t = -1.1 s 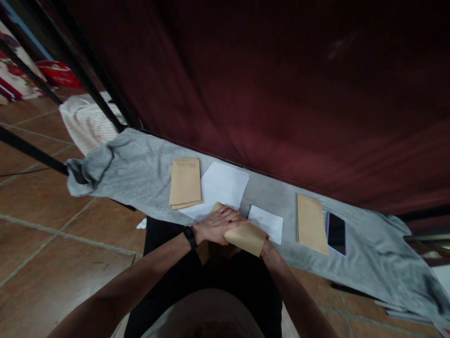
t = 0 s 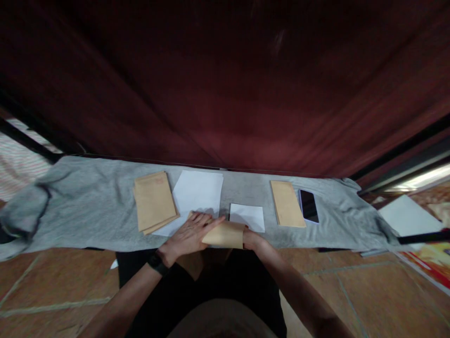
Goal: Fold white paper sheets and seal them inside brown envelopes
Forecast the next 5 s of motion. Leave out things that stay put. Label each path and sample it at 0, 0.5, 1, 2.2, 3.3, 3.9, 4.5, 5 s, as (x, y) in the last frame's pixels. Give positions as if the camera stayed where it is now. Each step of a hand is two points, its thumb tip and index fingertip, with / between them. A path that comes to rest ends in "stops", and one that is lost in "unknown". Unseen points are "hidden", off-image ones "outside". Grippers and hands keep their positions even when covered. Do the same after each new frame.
brown envelope: (217, 232) (216, 227) (212, 221) stops
folded white paper sheet: (247, 217) (247, 217) (247, 217) (247, 217) (254, 225) (250, 221) (240, 218) (237, 216)
left hand: (205, 241)/(224, 219) (217, 240)/(230, 216) (216, 232)/(225, 207) (216, 232)/(219, 205) (217, 236)/(220, 207) stops

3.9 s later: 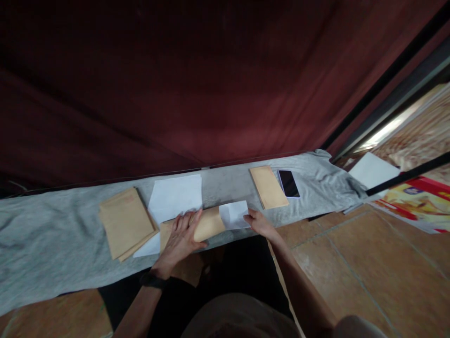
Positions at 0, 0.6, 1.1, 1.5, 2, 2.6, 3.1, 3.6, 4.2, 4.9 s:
brown envelope: (193, 228) (194, 229) (194, 230) (196, 228) (197, 227) (199, 225) (205, 216) (223, 195) (226, 197) (225, 200)
folded white paper sheet: (234, 215) (225, 215) (222, 213) (223, 212) (225, 211) (227, 212) hidden hidden hidden hidden
left hand: (205, 240)/(200, 211) (205, 241)/(201, 212) (206, 240)/(201, 212) (207, 238)/(202, 211) (210, 237)/(205, 210) (210, 236)/(207, 210) (213, 231)/(210, 206) (224, 216)/(220, 210) (231, 214)/(228, 212) (226, 224)/(221, 212)
right hand: (246, 218)/(245, 221) (228, 219)/(226, 225) (223, 220)/(221, 225) (224, 217)/(222, 222) (226, 218)/(227, 218) (229, 220)/(227, 216) (232, 214)/(232, 215) (243, 209)/(244, 209) (242, 211)/(243, 212) unknown

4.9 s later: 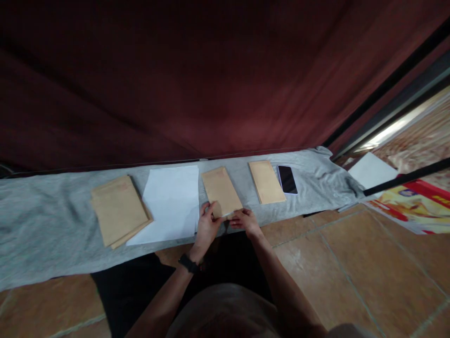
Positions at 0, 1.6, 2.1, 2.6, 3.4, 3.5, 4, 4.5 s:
left hand: (222, 217)/(217, 204) (215, 203)/(214, 199) unknown

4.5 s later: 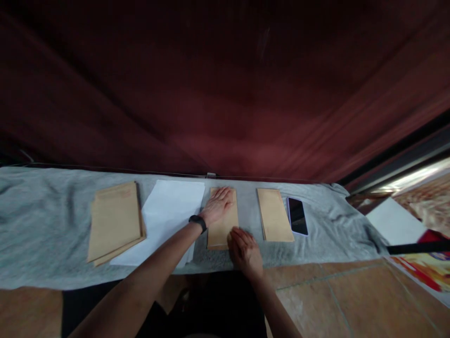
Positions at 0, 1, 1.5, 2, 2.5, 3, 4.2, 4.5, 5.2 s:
left hand: (230, 204)/(231, 193) (235, 218)/(239, 206) (234, 234)/(240, 222) (234, 258)/(238, 239) (233, 266)/(237, 245) (233, 267)/(237, 244) (233, 267)/(237, 245) (231, 263)/(234, 245) (214, 253)/(221, 248)
right hand: (234, 244)/(229, 233) (234, 246)/(230, 234) (238, 243)/(233, 238) (241, 238)/(235, 230) (218, 224)/(212, 214) (217, 212)/(215, 200) (227, 221)/(224, 208) (230, 239)/(227, 223) (236, 248)/(231, 239)

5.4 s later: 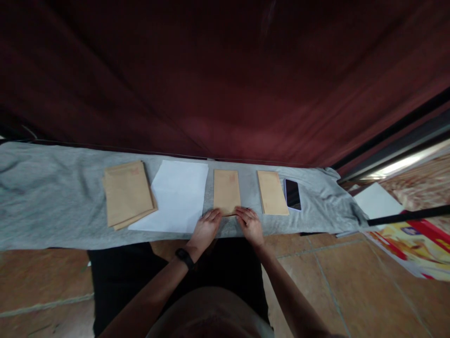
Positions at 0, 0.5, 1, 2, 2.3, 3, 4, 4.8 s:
right hand: (238, 217)/(233, 212) (237, 216)/(234, 213) (237, 216)/(234, 213) (237, 216)/(236, 215) (237, 214)/(236, 214) (237, 214)/(236, 213) (219, 200)/(217, 190) (223, 202)/(217, 194)

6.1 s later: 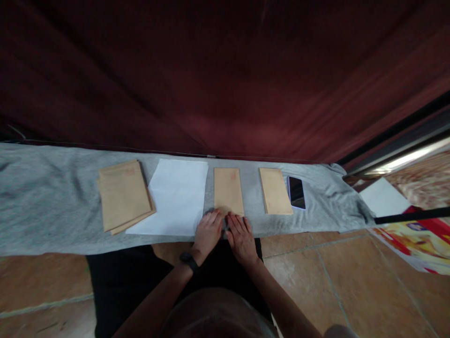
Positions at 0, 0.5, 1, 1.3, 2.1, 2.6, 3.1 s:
left hand: (219, 222)/(224, 216) (223, 225)/(226, 215) (246, 233)/(243, 212) (240, 232)/(234, 210) (233, 234)/(231, 217) stops
right hand: (228, 232)/(227, 217) (239, 230)/(237, 215) (239, 234)/(237, 218) (237, 232)/(237, 216) (229, 215)/(222, 204) (224, 193)/(218, 184) (225, 178)/(224, 169)

